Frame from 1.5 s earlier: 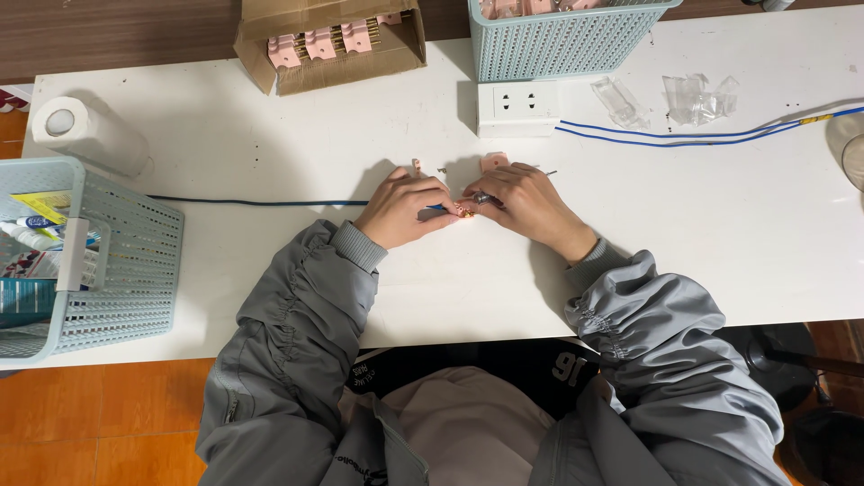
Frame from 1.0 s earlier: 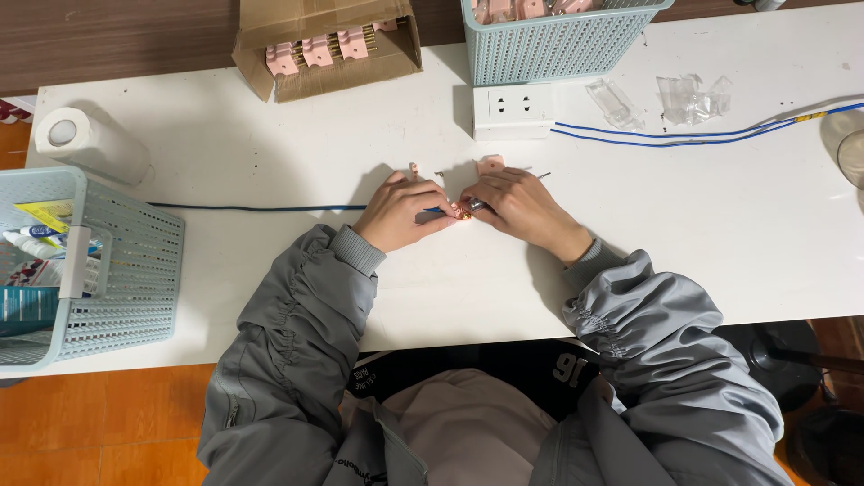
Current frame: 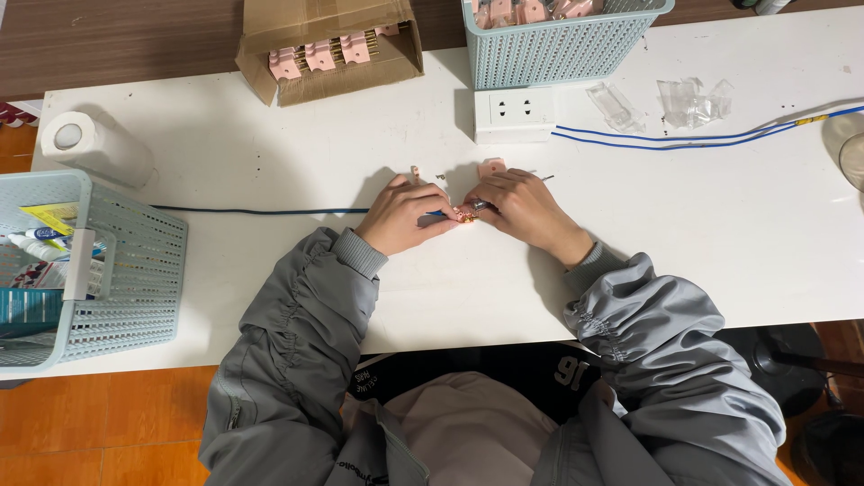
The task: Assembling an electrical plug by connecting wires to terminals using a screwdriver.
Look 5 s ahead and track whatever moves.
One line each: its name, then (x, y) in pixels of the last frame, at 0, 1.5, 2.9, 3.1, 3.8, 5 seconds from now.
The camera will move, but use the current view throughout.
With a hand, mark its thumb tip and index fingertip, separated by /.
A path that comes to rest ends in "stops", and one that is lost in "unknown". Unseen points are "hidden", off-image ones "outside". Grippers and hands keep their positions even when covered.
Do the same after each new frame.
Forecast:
clear-handled tester screwdriver: (486, 205) (489, 202) (772, 95) (506, 114) (486, 208) (499, 194)
right hand: (469, 209)/(473, 201) (465, 209)/(470, 198) (808, 80)/(799, 105) (586, 98)/(583, 77) (460, 214)/(468, 204) (471, 205)/(471, 188)

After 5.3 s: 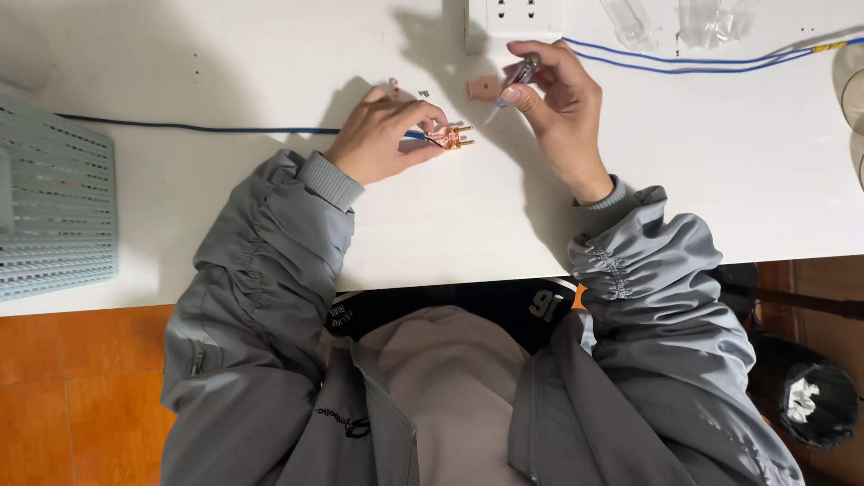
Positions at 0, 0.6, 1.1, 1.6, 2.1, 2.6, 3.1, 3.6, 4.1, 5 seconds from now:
clear-handled tester screwdriver: (513, 84) (480, 106) (476, 113) (472, 118) (470, 115) (467, 125) stops
left hand: (438, 152)/(439, 123) (443, 146)/(437, 141) (444, 147)/(437, 141) (441, 147)/(435, 141) (439, 146)/(433, 137) (442, 150)/(434, 132) (441, 150)/(437, 132) (442, 151)/(432, 124) stops
right hand: (501, 90)/(512, 50) (483, 113)/(482, 67) (481, 115)/(475, 76) (463, 125)/(460, 108) (466, 122)/(457, 92) (463, 130)/(457, 96) (475, 122)/(462, 85) (477, 126)/(460, 94) (468, 130)/(460, 102) (464, 136)/(456, 102)

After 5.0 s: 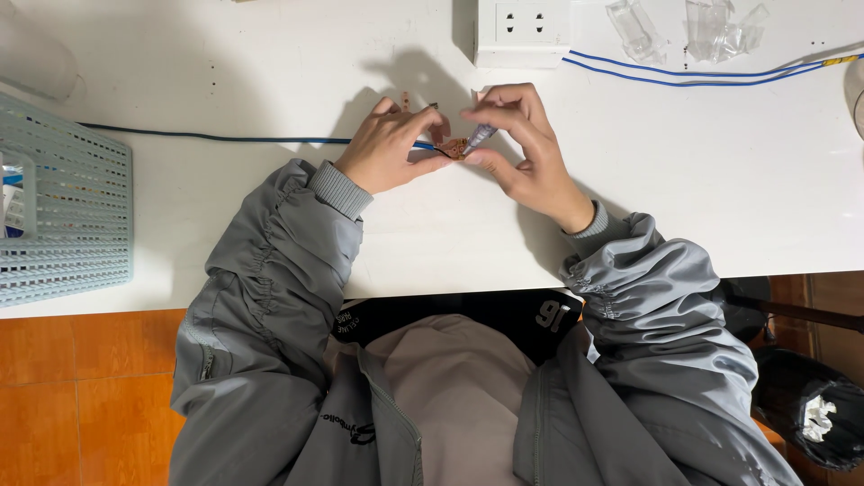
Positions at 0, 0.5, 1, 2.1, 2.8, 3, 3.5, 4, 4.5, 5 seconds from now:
left hand: (450, 161)/(440, 130) (451, 163)/(442, 132) (450, 163)/(442, 129) (448, 161)/(444, 133) (448, 162)/(444, 134) (448, 162)/(444, 134) (447, 162)/(443, 134) (448, 162)/(444, 135) (448, 161)/(446, 132) (445, 139)/(448, 132)
right hand: (474, 148)/(466, 115) (480, 138)/(467, 111) (474, 145)/(466, 112) (455, 141)/(468, 136) (459, 141)/(467, 133) (461, 142)/(468, 137) (459, 142)/(470, 136) (460, 144)/(462, 136) (461, 165)/(467, 137) (463, 163)/(468, 141)

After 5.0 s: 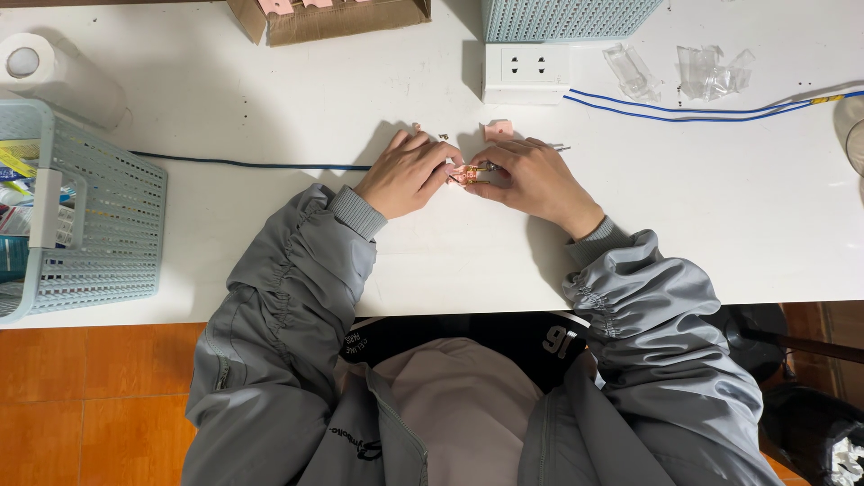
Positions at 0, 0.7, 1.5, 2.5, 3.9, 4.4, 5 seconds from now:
clear-handled tester screwdriver: (494, 166) (496, 166) (495, 176) (496, 167) (552, 113) (552, 105) (527, 121)
left hand: (454, 167)/(457, 161) (453, 173)/(455, 163) (458, 185)/(451, 170) (453, 170)/(455, 165) (422, 142)/(421, 114) (455, 164)/(454, 144) (482, 184)/(481, 165)
right hand: (471, 189)/(475, 169) (468, 191)/(475, 162) (469, 182)/(473, 177) (472, 188)/(477, 166) (530, 108)/(538, 78) (535, 110)/(544, 79) (516, 127)/(526, 88)

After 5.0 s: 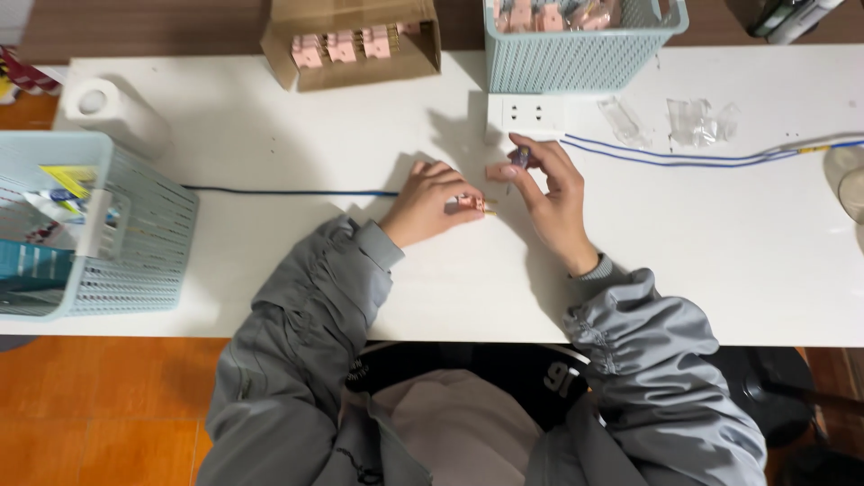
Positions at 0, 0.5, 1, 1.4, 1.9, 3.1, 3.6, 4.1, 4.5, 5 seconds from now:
clear-handled tester screwdriver: (517, 162) (507, 172) (508, 172) (499, 176) stops
right hand: (507, 167)/(516, 134) (506, 171)/(516, 138) (502, 169)/(517, 147) (500, 171)/(508, 146) stops

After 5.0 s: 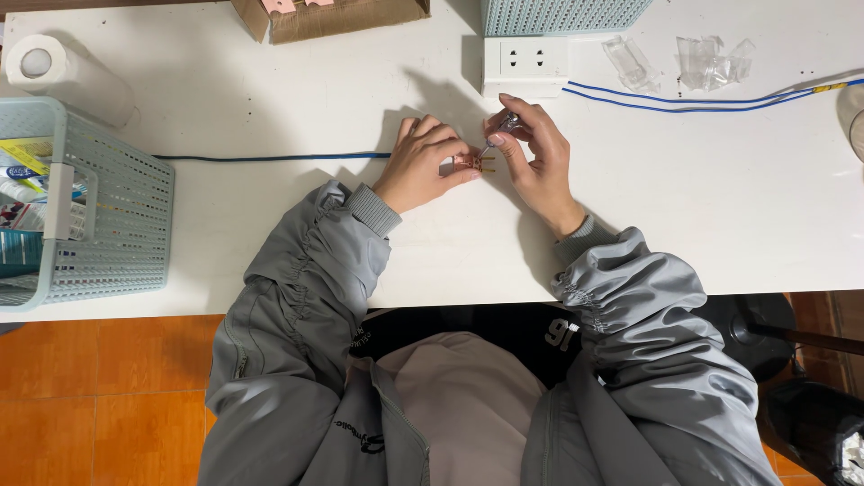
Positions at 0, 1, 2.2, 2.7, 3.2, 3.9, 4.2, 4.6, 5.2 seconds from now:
right hand: (497, 132)/(506, 94) (495, 137)/(496, 105) (509, 125)/(516, 92) (507, 129)/(508, 99) (509, 132)/(500, 109) (485, 139)/(484, 106) (483, 141)/(484, 112) (493, 134)/(489, 108) (511, 126)/(500, 104)

